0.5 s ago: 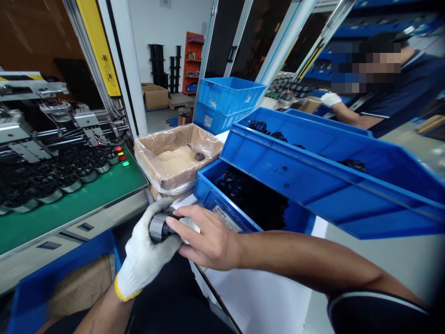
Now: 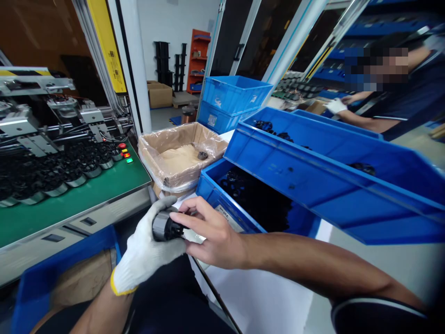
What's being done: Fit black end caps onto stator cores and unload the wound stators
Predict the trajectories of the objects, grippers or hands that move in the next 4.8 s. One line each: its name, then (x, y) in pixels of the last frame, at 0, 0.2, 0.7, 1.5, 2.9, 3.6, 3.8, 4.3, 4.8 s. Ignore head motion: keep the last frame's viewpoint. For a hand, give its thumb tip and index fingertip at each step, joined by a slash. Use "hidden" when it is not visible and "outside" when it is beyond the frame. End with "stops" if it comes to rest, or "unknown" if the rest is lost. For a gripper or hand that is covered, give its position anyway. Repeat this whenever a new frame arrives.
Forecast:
steel stator core with black end caps: (167, 225) (167, 225) (170, 227) (162, 236) (166, 236) (198, 213) (200, 226) (148, 222) outside
left hand: (175, 238)/(169, 201) (175, 241)/(170, 202) (174, 245)/(171, 202) (171, 240)/(165, 206) (172, 246)/(175, 217) (188, 212)/(187, 193) unknown
right hand: (181, 238)/(171, 218) (179, 240)/(170, 218) (177, 244)/(169, 219) (179, 243)/(174, 225) (178, 235)/(174, 231) (187, 221)/(186, 200) (188, 225)/(184, 209) (168, 240)/(156, 218) unknown

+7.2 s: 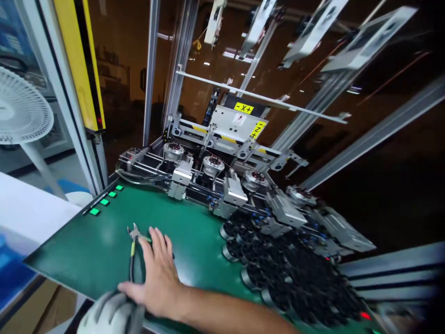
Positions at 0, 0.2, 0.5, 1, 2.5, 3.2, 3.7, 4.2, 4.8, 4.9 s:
black and yellow cutting pliers: (137, 241) (137, 241) (153, 238) (210, 190) (190, 139) (184, 135) (183, 131) (238, 143) (231, 150) (230, 148)
right hand: (116, 294)/(136, 238) (134, 296)/(147, 246) (161, 266)/(155, 244) (210, 194)/(202, 209) (188, 137)/(188, 140) (180, 135)/(183, 144) (181, 132)/(183, 139) (232, 145)/(233, 154) (226, 151)/(228, 160) (227, 150)/(228, 158)

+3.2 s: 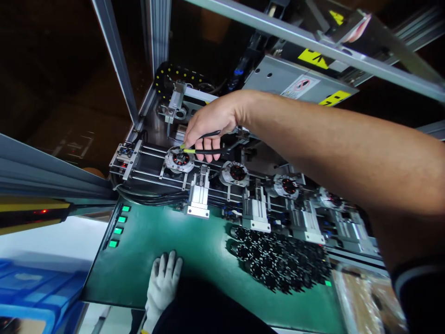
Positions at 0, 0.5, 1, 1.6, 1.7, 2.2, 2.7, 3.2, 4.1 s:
black and yellow cutting pliers: (190, 149) (189, 151) (285, 167) (268, 164) (267, 162) (267, 168) (267, 170) (266, 171) (350, 184)
left hand: (175, 273)/(180, 260) (174, 273)/(179, 259) (176, 272)/(177, 256) (171, 273)/(178, 258) (173, 272)/(178, 258) (173, 271)/(179, 258) (172, 271)/(178, 257) (174, 271)/(178, 258) (175, 274)/(171, 255)
right hand: (183, 150)/(189, 158) (185, 155)/(188, 158) (272, 166)/(268, 171) (257, 165)/(256, 170) (259, 165)/(257, 168) (253, 170)/(254, 174) (251, 171)/(255, 175) (251, 172)/(256, 177) (340, 181)/(328, 186)

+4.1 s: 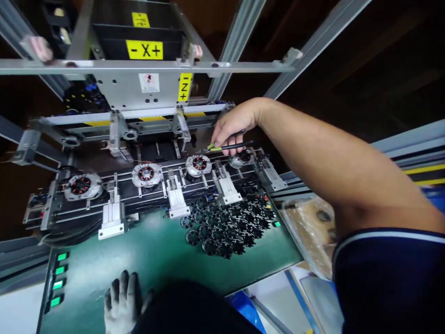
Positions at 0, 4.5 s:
black and yellow cutting pliers: (216, 148) (194, 254)
right hand: (213, 147)/(216, 152) (214, 278)/(194, 254)

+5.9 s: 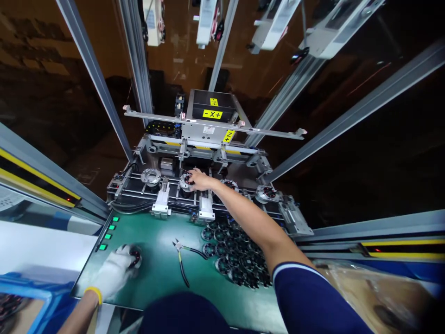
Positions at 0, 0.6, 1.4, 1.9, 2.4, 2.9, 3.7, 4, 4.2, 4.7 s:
steel stator core with black end caps: (209, 250) (209, 250) (209, 250) (209, 250) (209, 250) (209, 250) (209, 250) (207, 250) (193, 260) (159, 223)
copper-wound stator: (135, 257) (142, 248) (140, 249) stops
copper-wound stator: (189, 179) (156, 245) (152, 251) stops
copper-wound stator: (230, 186) (230, 186) (232, 189) (238, 201) hidden hidden hidden hidden hidden (131, 267)
copper-wound stator: (268, 192) (268, 192) (268, 192) (268, 192) (270, 193) (234, 246) hidden hidden hidden (146, 272)
left hand: (132, 273)/(137, 268) (141, 254)/(139, 249) (246, 197)/(233, 192) (248, 211)/(234, 210) unknown
right hand: (192, 189)/(190, 185) (157, 259)/(156, 245) (231, 310)/(236, 282) (264, 274)/(260, 258) (279, 206)/(267, 197) (237, 261)/(237, 256) (210, 265)/(207, 255) (202, 260)/(201, 259) (194, 273)/(191, 266) (158, 226)/(157, 227)

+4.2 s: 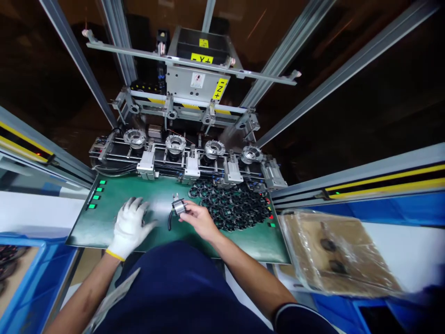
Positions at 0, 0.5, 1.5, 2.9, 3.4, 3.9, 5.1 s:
steel stator core with black end caps: (179, 207) (145, 175) (135, 134) stops
steel stator core with black end caps: (207, 215) (207, 215) (207, 215) (197, 212) (179, 137) (178, 140) (176, 139)
left hand: (155, 218)/(148, 204) (133, 217)/(120, 204) (127, 223)/(116, 213) stops
right hand: (179, 215)/(178, 212) (143, 176)/(144, 180) (137, 139)/(137, 138) (198, 217)/(196, 218) (179, 140)/(177, 139) (178, 143)/(177, 143) (208, 211)/(205, 205)

